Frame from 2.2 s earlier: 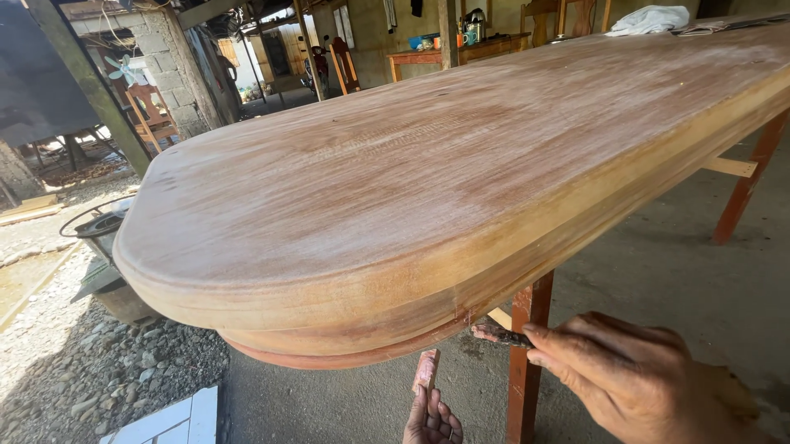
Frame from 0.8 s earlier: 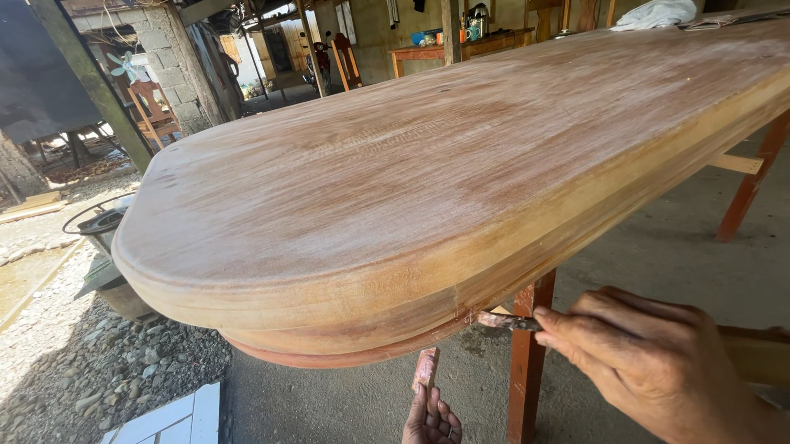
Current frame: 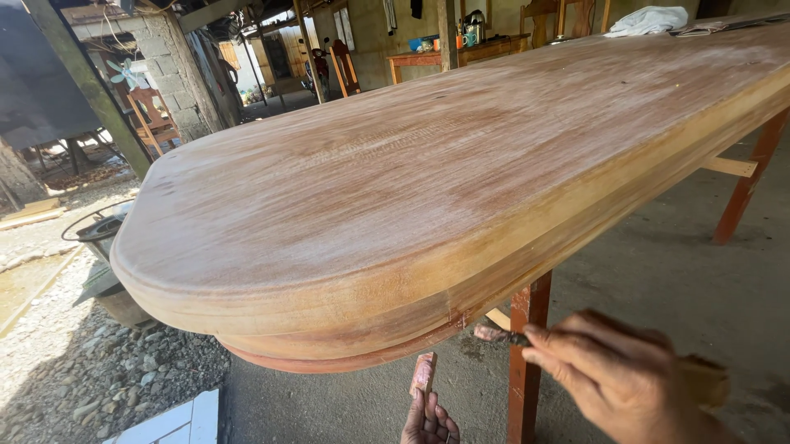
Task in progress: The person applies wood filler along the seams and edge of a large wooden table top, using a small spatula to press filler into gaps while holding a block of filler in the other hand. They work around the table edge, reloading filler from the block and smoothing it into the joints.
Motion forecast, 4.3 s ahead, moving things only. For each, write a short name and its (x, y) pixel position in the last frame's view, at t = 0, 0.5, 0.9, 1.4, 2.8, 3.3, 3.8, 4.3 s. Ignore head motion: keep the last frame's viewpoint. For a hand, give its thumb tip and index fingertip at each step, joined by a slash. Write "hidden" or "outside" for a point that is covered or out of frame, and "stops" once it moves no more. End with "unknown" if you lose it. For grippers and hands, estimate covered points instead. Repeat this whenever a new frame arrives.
narrow metal spatula with wooden handle: (516, 338) (509, 326) (507, 322) (496, 326) (498, 330) (504, 325) (563, 322) (606, 297)
right hand: (530, 358)/(532, 341) (524, 346)/(528, 320) (520, 339)/(522, 312) (520, 349)/(518, 319) (544, 341)/(521, 314) (543, 345)/(528, 314) (615, 340)/(591, 320) (620, 321)/(606, 309)

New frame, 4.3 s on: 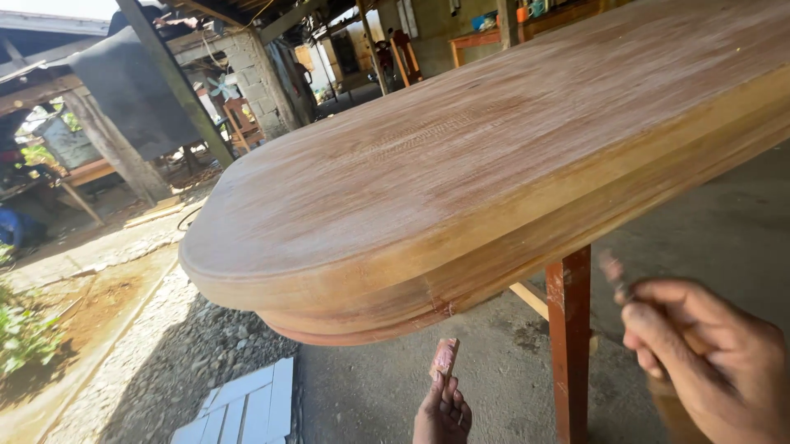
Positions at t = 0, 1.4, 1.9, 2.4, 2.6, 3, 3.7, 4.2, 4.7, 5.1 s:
narrow metal spatula with wooden handle: (623, 294) (670, 319) (679, 312) (676, 315) (662, 317) (662, 313) (665, 314) (657, 312) (652, 311) (670, 317)
small wooden block with pink filler: (443, 359) (594, 355) (598, 343) (598, 343) (589, 343) (588, 341) (591, 339) (585, 339) (582, 339) (593, 345)
left hand: (437, 397)/(447, 394) (430, 374)/(431, 370) (434, 335)/(362, 322) (486, 372)/(433, 318) (502, 396)/(452, 316) (509, 404)/(442, 337) (535, 428)/(516, 368) (498, 401)/(474, 357) (492, 425)/(482, 407) (474, 383)/(467, 349)
right hand: (637, 319)/(624, 306) (649, 343)/(602, 320) (657, 331)/(616, 316) (650, 326)/(613, 313) (639, 327)/(603, 311) (635, 324)/(602, 307) (635, 321)/(605, 308) (631, 322)/(600, 308) (627, 324)/(595, 310) (640, 329)/(604, 315)

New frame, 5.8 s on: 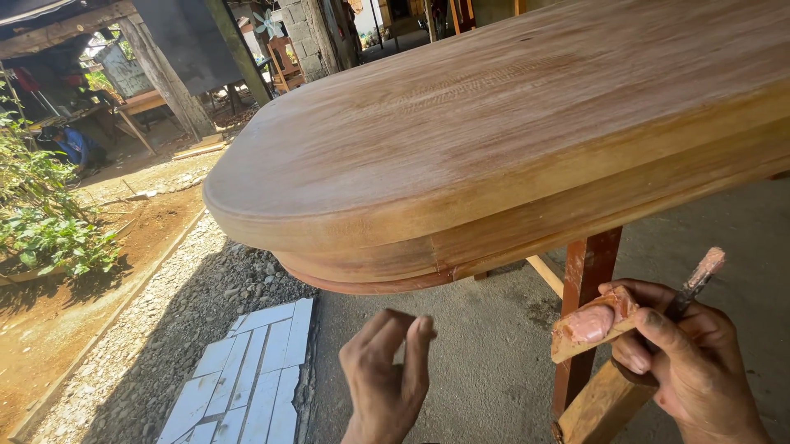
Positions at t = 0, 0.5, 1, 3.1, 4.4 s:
narrow metal spatula with wooden handle: (678, 305) (674, 303) (667, 303) (588, 350) (628, 316)
small wooden block with pink filler: (592, 324) (591, 324) (585, 324) (498, 354) (458, 369)
left hand: (426, 316)/(426, 335) (449, 277)/(455, 279) (412, 330)/(424, 320) (475, 385)/(462, 341) (434, 376)/(443, 357)
right hand: (645, 313)/(611, 294) (640, 309)/(610, 291) (637, 311)/(609, 291) (565, 346)/(532, 325) (636, 321)/(625, 288)

